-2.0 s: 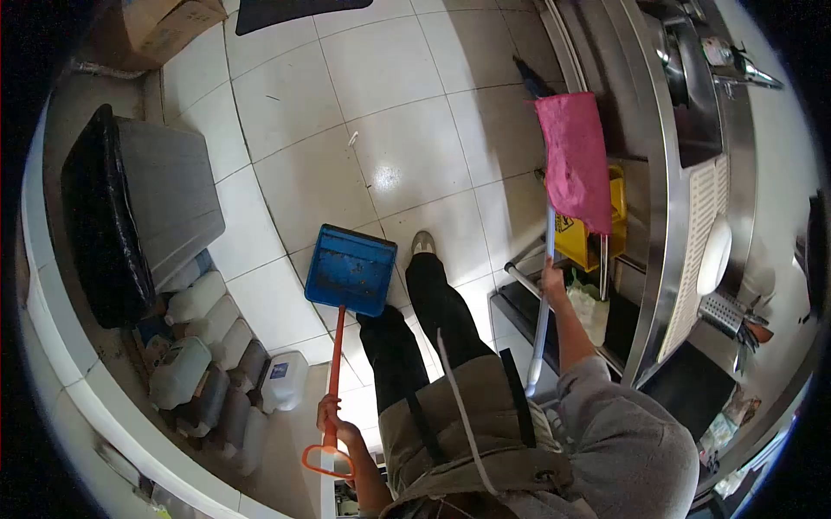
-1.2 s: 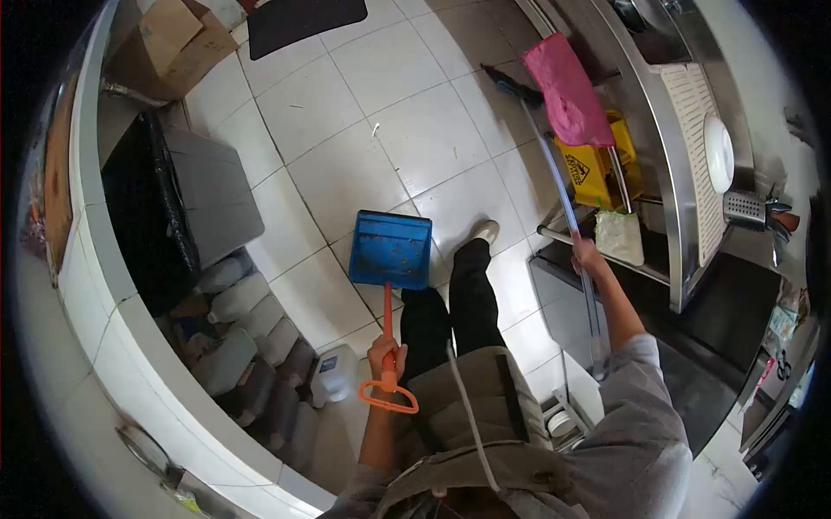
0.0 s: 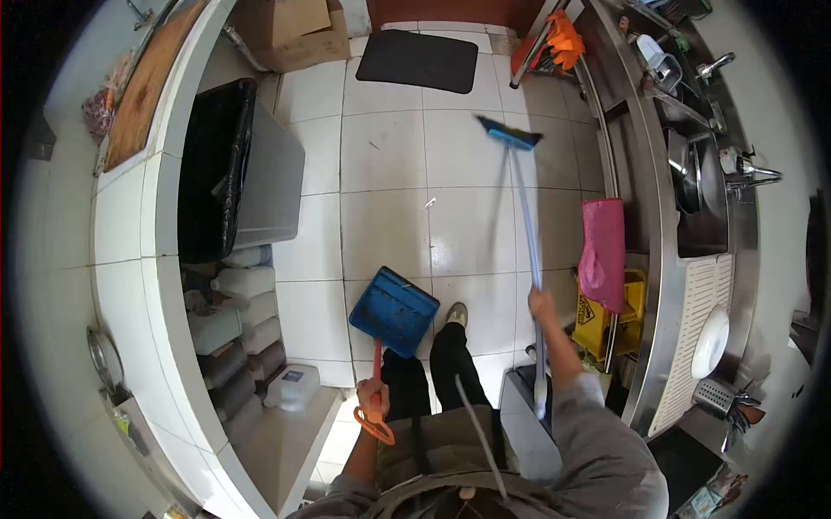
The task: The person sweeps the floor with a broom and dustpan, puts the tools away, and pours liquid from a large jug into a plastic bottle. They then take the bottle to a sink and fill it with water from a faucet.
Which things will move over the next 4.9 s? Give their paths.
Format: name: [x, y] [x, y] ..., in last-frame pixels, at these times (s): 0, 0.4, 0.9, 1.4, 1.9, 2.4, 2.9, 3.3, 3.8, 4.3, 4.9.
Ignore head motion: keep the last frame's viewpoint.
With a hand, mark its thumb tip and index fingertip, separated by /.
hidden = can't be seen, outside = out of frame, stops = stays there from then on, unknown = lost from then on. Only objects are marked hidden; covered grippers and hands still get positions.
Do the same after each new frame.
blue broom with long pale blue handle: [528, 227] [499, 304] [429, 174] [467, 311] [511, 255] [491, 255] [410, 370] [457, 345] [499, 334] [441, 386] [558, 294]
blue dustpan with orange handle: [392, 315] [389, 313] [380, 314] [370, 336] [344, 366] [325, 381] [311, 393] [323, 386] [323, 380] [325, 382] [337, 403]
left hand: [385, 385]/[383, 390] [379, 385]/[379, 388] [380, 394]/[380, 400] [372, 391]/[373, 396] [362, 398]/[358, 405] [361, 402]/[359, 403] [351, 402]/[345, 406] [368, 406]/[365, 408] [366, 405]/[362, 409] [373, 404]/[369, 407] [359, 431]/[358, 439]
right hand: [534, 282]/[535, 299] [555, 410]/[555, 430] [436, 183]/[447, 201] [531, 377]/[549, 382] [578, 316]/[585, 310] [545, 275]/[555, 263] [474, 405]/[512, 397] [559, 408]/[600, 405] [556, 359]/[598, 361] [494, 426]/[536, 411] [617, 309]/[660, 311]

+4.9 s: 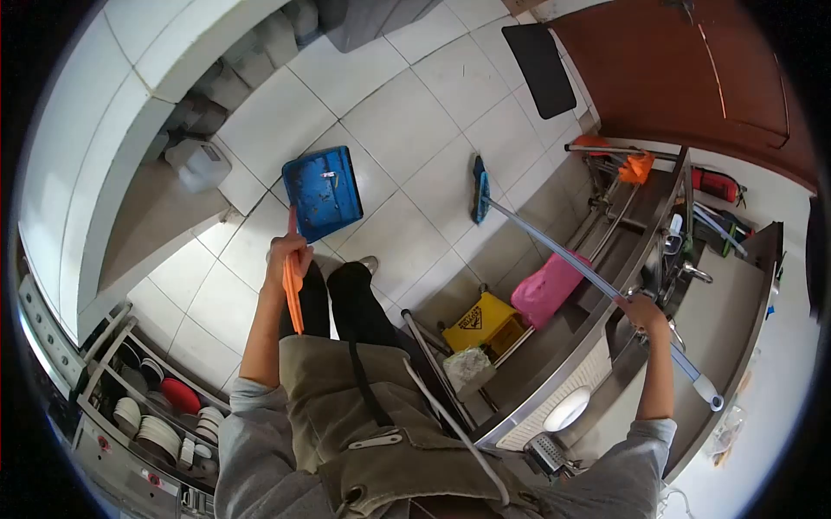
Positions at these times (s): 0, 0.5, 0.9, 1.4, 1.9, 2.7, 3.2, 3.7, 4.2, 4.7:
blue broom with long pale blue handle: [578, 265] [511, 296] [472, 293] [488, 217] [443, 311] [433, 334] [578, 294] [568, 269] [509, 302] [578, 281]
blue dustpan with orange handle: [321, 195] [316, 232] [292, 244] [264, 255] [264, 258] [275, 259] [301, 260] [361, 219] [360, 220] [365, 212]
left hand: [310, 245]/[300, 253] [326, 288]/[317, 293] [301, 285]/[296, 294] [284, 289]/[277, 301] [279, 294]/[270, 304] [304, 298]/[294, 299] [309, 287]/[299, 294] [391, 250]/[380, 252] [391, 250]/[380, 253] [377, 250]/[370, 261]
right hand: [616, 297]/[629, 319] [548, 324]/[564, 335] [552, 346]/[570, 352] [524, 229]/[553, 232] [513, 347]/[539, 345] [485, 370]/[508, 372] [610, 324]/[624, 332] [582, 283]/[591, 288] [548, 332]/[562, 339] [598, 326]/[606, 334]

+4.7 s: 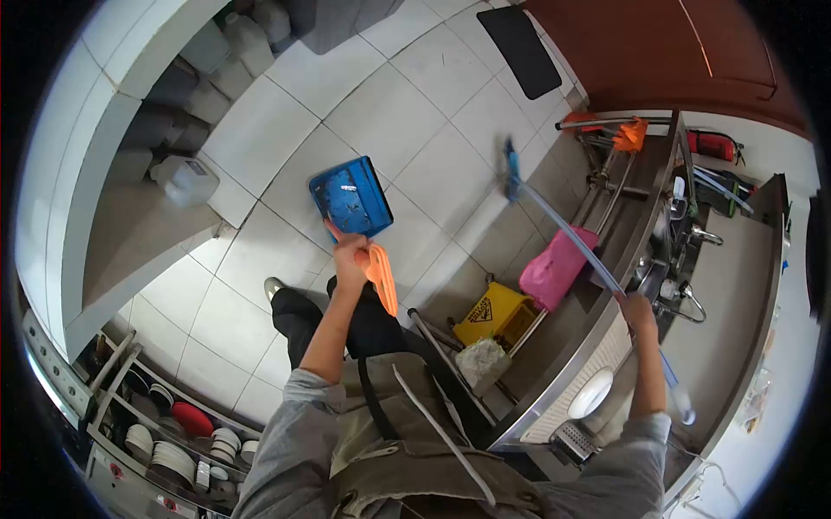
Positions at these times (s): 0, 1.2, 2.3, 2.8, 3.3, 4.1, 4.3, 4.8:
blue broom with long pale blue handle: [587, 253] [506, 286] [597, 191] [583, 23] outside [572, 11] [565, 37] [588, 29]
blue dustpan with orange handle: [349, 200] [348, 214] [479, 87] [512, 17] [503, 16] [497, 27] [488, 33] [479, 48]
left hand: [366, 239]/[360, 251] [378, 255]/[368, 267] [434, 74]/[429, 88] [508, 31]/[508, 39] [515, 44]/[520, 50] [518, 53]/[520, 61] [514, 65]/[515, 70] [507, 80]/[512, 88]
right hand: [615, 298]/[624, 306] [561, 325]/[555, 307] [609, 277]/[611, 267] [609, 58]/[604, 43] [556, 7]/outside [595, 33]/[587, 22] [599, 68]/[588, 53] [623, 56]/[611, 43]

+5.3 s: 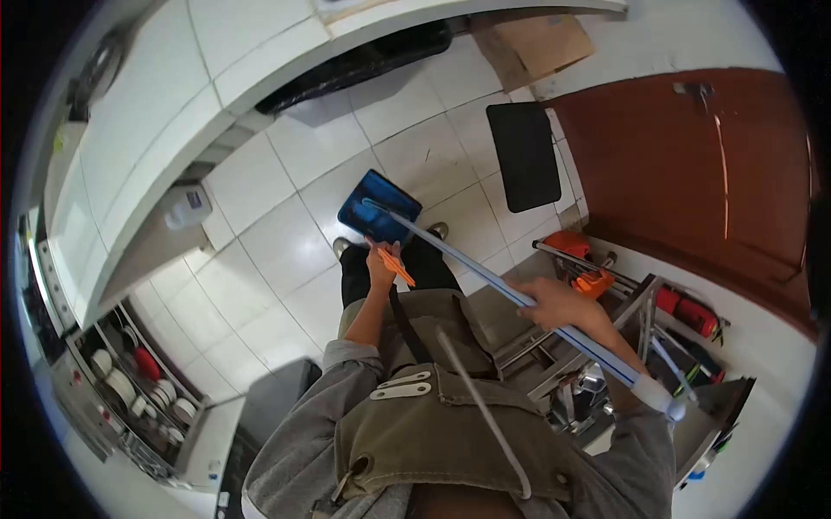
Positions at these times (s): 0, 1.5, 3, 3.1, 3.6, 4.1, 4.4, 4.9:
blue broom with long pale blue handle: [491, 278] [623, 264] [648, 269] [647, 271] [655, 259] [644, 261] [641, 266] [647, 267]
blue dustpan with orange handle: [378, 211] [641, 131] [633, 120] [628, 121] [627, 123] [632, 122] [625, 124] [618, 126]
left hand: [398, 243]/[391, 254] [629, 69]/[622, 77] [623, 80]/[614, 85] [619, 78]/[610, 83] [622, 82]/[613, 87] [622, 84]/[614, 88] [614, 87]/[605, 91] [611, 87]/[601, 92]
right hand: [524, 312]/[512, 280] [632, 281]/[622, 276] [658, 283]/[649, 276] [657, 282]/[647, 276] [663, 272]/[654, 264] [650, 272]/[642, 263] [649, 272]/[638, 265] [653, 267]/[645, 259]

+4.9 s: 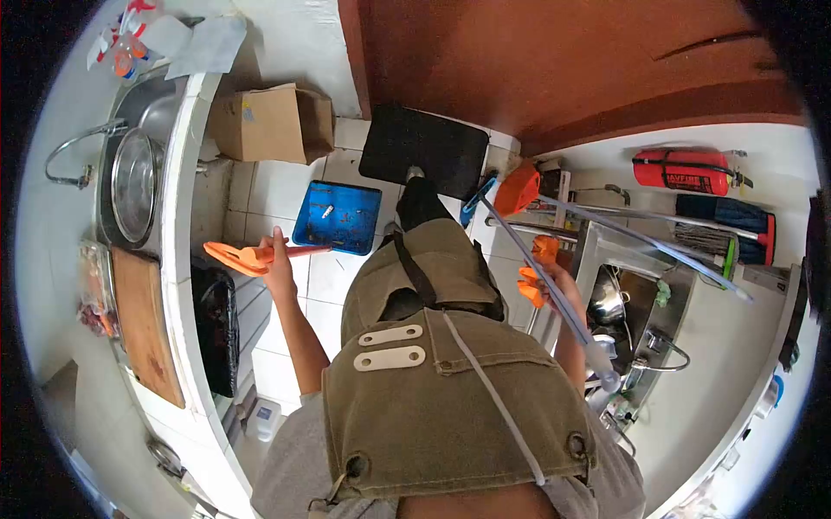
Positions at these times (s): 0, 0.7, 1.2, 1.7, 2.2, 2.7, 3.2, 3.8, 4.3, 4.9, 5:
blue broom with long pale blue handle: [540, 272] [575, 232] [514, 192] [489, 195] [465, 215] [456, 214] [452, 209] [446, 213] [431, 221] [429, 225] [445, 222]
blue dustpan with orange handle: [336, 219] [322, 226] [328, 400] [272, 484] [217, 410] [221, 400] [225, 402] [227, 384] [238, 381] [232, 385] [224, 399]
left hand: [275, 230]/[280, 243] [268, 273]/[280, 284] [301, 498]/[317, 489] unknown
right hand: [549, 265]/[534, 259] [614, 215]/[590, 229] [535, 185]/[526, 161] [500, 175]/[498, 156] [483, 202]/[483, 185] [464, 204]/[463, 187] [462, 201]/[461, 186] [459, 212]/[459, 200] [436, 214]/[436, 203] [440, 221]/[440, 209] [450, 221]/[449, 210]

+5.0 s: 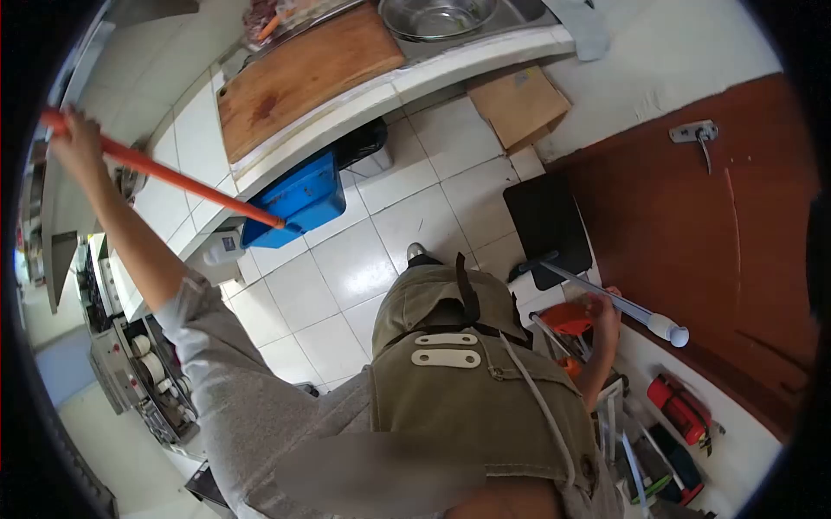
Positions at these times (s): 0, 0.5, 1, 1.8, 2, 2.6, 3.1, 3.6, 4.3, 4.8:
blue broom with long pale blue handle: [597, 291] [615, 353] [682, 423] [695, 436] [696, 438] [691, 435] [701, 440] [694, 443] [678, 412] [679, 399]
blue dustpan with orange handle: [296, 204] [451, 211] [656, 305] [652, 330] [653, 336] [661, 346] [656, 340] [667, 339] [658, 342] [653, 345]
left hand: [79, 106]/[81, 112] [50, 291]/[64, 241] [681, 242]/[673, 235] [659, 341]/[661, 339] [659, 352]/[660, 348] [675, 340]/[673, 337] [660, 356]/[664, 353] [653, 373]/[651, 370] [645, 371]/[642, 369] [637, 365]/[647, 366]
right hand: [602, 293]/[606, 287] [649, 388]/[635, 387] [691, 451]/[678, 445] [697, 445]/[691, 446] [698, 446]/[692, 446] [701, 414]/[692, 418] [707, 430]/[699, 432] [702, 435]/[692, 437] [686, 397]/[681, 397] [679, 393]/[677, 394]

